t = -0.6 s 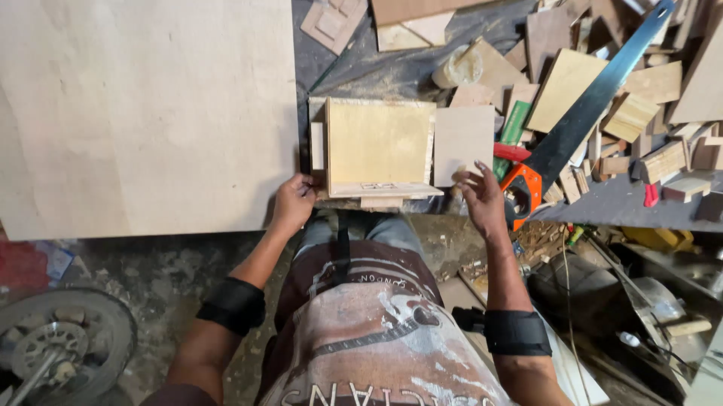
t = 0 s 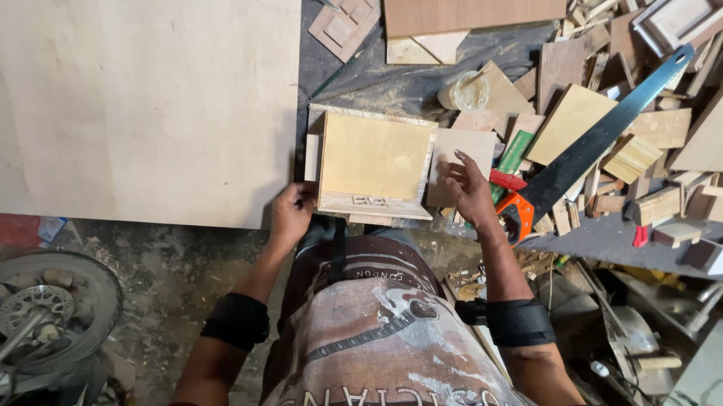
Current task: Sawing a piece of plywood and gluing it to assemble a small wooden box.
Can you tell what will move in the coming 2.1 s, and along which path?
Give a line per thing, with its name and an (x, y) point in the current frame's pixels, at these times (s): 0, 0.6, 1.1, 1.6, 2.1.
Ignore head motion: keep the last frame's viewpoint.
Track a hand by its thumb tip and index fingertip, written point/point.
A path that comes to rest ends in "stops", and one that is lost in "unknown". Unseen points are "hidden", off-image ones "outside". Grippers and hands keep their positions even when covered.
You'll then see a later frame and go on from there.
left hand: (315, 198)/(313, 188) (299, 193)/(292, 184) (278, 188)/(270, 177) (294, 167)/(281, 161) (298, 185)/(292, 175)
right hand: (449, 180)/(457, 152) (438, 153)/(440, 132) (463, 111)/(472, 85) (462, 149)/(457, 127) (451, 164)/(449, 153)

